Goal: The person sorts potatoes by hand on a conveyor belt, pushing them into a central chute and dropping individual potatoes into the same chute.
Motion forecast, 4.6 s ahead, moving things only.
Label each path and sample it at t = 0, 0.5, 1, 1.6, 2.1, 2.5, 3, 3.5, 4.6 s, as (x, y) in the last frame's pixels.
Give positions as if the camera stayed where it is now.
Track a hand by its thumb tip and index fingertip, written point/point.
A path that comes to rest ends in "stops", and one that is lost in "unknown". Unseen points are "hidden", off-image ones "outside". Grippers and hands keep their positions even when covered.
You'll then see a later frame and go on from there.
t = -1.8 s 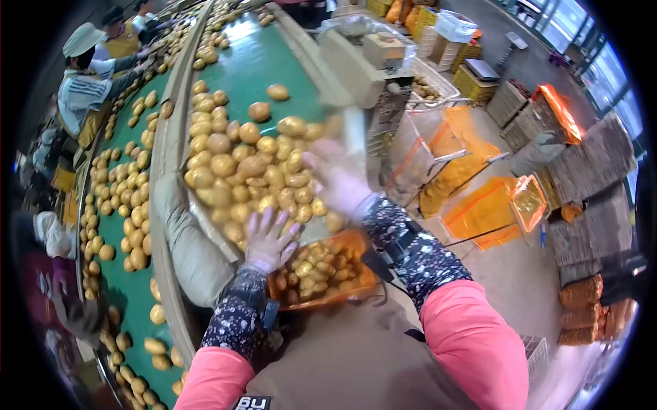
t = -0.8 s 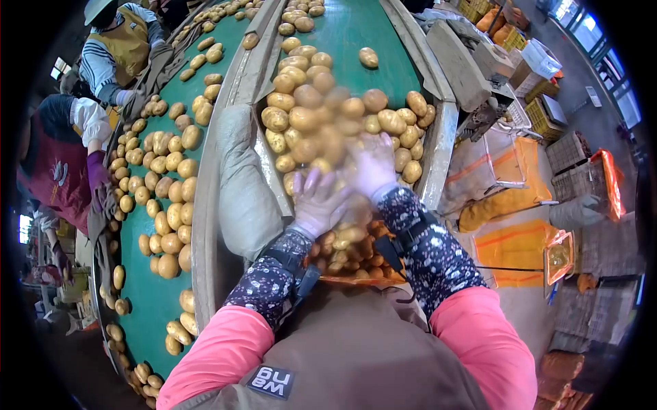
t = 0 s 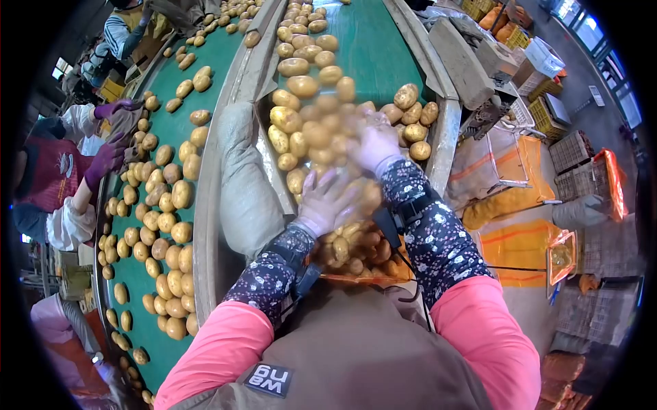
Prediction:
reddish-brown potato: hidden hidden hidden hidden (324, 135) (350, 132) (597, 134) hidden hidden
pile of potatoes: (337, 138) (336, 111) (329, 103) (322, 117) (328, 124) (332, 126) (343, 129) (341, 119) (331, 122)
left hand: (352, 209)/(355, 188) (346, 168)/(344, 145) (342, 175)/(344, 156) (335, 195)/(343, 170) (348, 207)/(356, 179) (347, 208)/(354, 185) (352, 213)/(362, 195) (343, 193)/(340, 164) (341, 187)/(327, 155)
right hand: (351, 144)/(349, 118) (355, 147)/(355, 129) (316, 108)/(314, 99) (317, 123)/(308, 112) (326, 144)/(321, 129) (355, 139)/(341, 124) (581, 141)/(601, 131) (362, 184)/(365, 154) (353, 155)/(348, 133)

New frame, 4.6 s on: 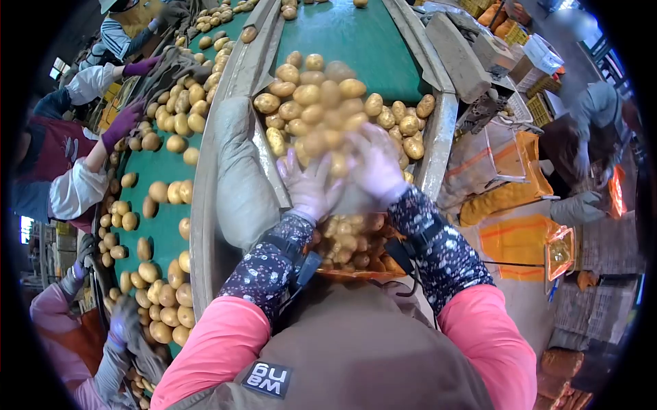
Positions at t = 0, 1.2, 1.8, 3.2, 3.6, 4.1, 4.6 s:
pile of potatoes: (331, 121) (344, 126) (338, 127) (331, 140) (339, 143) (335, 142) (324, 140)
left hand: (341, 185)/(327, 153) (345, 188)/(337, 156) (343, 188)/(337, 161) (347, 218)/(351, 201) (343, 196)/(335, 165) (346, 218)/(353, 191) (332, 187)/(318, 157)
right hand: (352, 154)/(348, 133) (564, 140)/(581, 124) (362, 162)/(367, 132) (355, 162)/(344, 142) (375, 164)/(359, 147) (358, 162)/(353, 155) (333, 176)/(338, 151)

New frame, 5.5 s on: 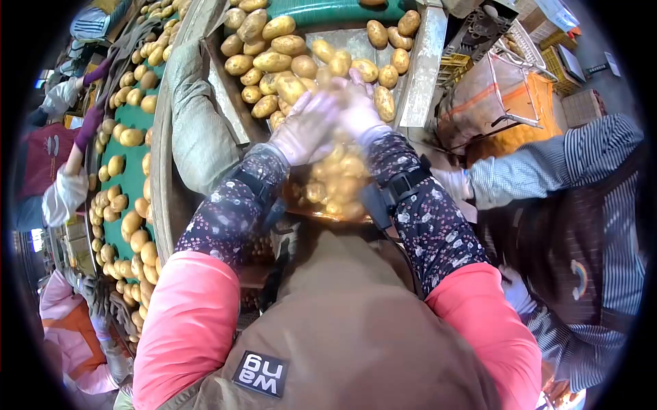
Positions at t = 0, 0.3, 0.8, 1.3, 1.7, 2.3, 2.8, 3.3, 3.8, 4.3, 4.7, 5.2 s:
orange mesh bag on metal stand: hidden hidden (453, 315) (455, 325) (457, 326) (470, 270) (398, 195) (357, 189) (343, 185) (329, 182) stops
pile of potatoes: (311, 80) (307, 73) (312, 77) (317, 71) (317, 70) (315, 67) (312, 64) (307, 65) (316, 68) (315, 62) (313, 55) (323, 56)
left hand: (333, 147)/(339, 107) (342, 145)/(365, 132) (346, 148)/(371, 136) (346, 147)/(370, 136) (349, 151)/(373, 138) (346, 151)/(370, 138) (346, 148)/(372, 140) (349, 148)/(374, 138) (345, 148)/(371, 140) (344, 148)/(369, 133) (344, 150)/(359, 125) (323, 141)/(345, 121)
right hand: (334, 111)/(335, 83) (352, 91)/(360, 75) (420, 292)/(427, 279) (418, 341)/(431, 335) (428, 350)/(430, 352) (454, 259)/(456, 264) (317, 177)/(328, 177) (275, 194)/(279, 185) (393, 191)/(402, 188) (370, 173)/(375, 143) (369, 150)/(375, 126) (356, 146)/(352, 137)

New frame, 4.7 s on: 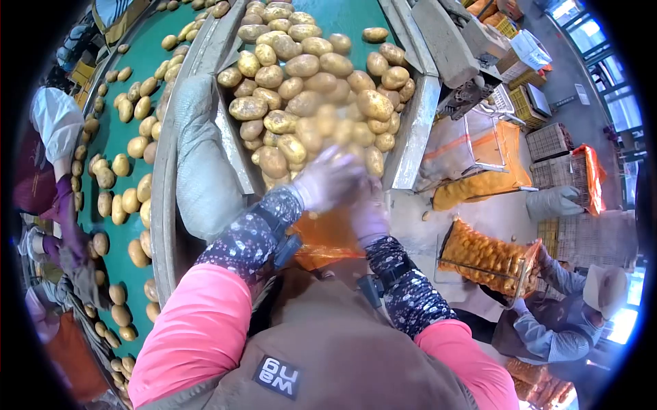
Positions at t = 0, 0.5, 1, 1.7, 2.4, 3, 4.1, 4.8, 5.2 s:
left hand: (337, 204)/(352, 181) (318, 193)/(339, 176) (325, 190)/(337, 171) (324, 183)/(330, 154) (321, 191)/(325, 160) (315, 180)/(312, 153) (317, 207)/(334, 191) (316, 189)/(321, 162) (304, 171)/(300, 140)
right hand: (356, 202)/(362, 180) (343, 197)/(339, 188) (338, 178)/(333, 180) (346, 167)/(354, 146) (333, 150)/(335, 120) (315, 149)/(311, 126) (339, 154)/(349, 141) (329, 161)/(325, 134) (325, 167)/(330, 136)

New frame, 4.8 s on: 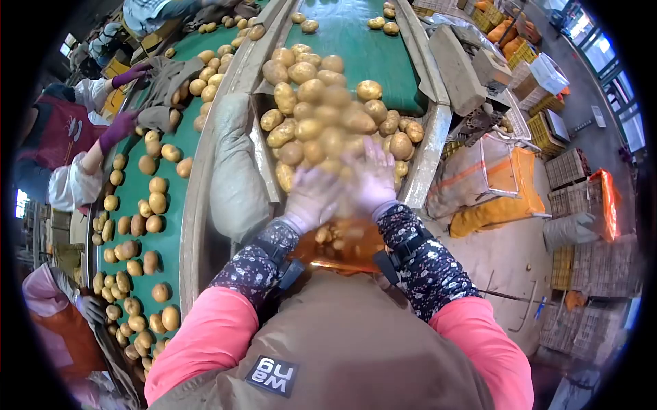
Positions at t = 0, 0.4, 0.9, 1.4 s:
left hand: (335, 206)/(341, 181) (325, 188)/(323, 159) (323, 183)/(323, 158) (339, 200)/(352, 184)
right hand: (348, 181)/(346, 155) (345, 185)/(351, 157) (347, 159)/(354, 131) (340, 149)/(345, 123)

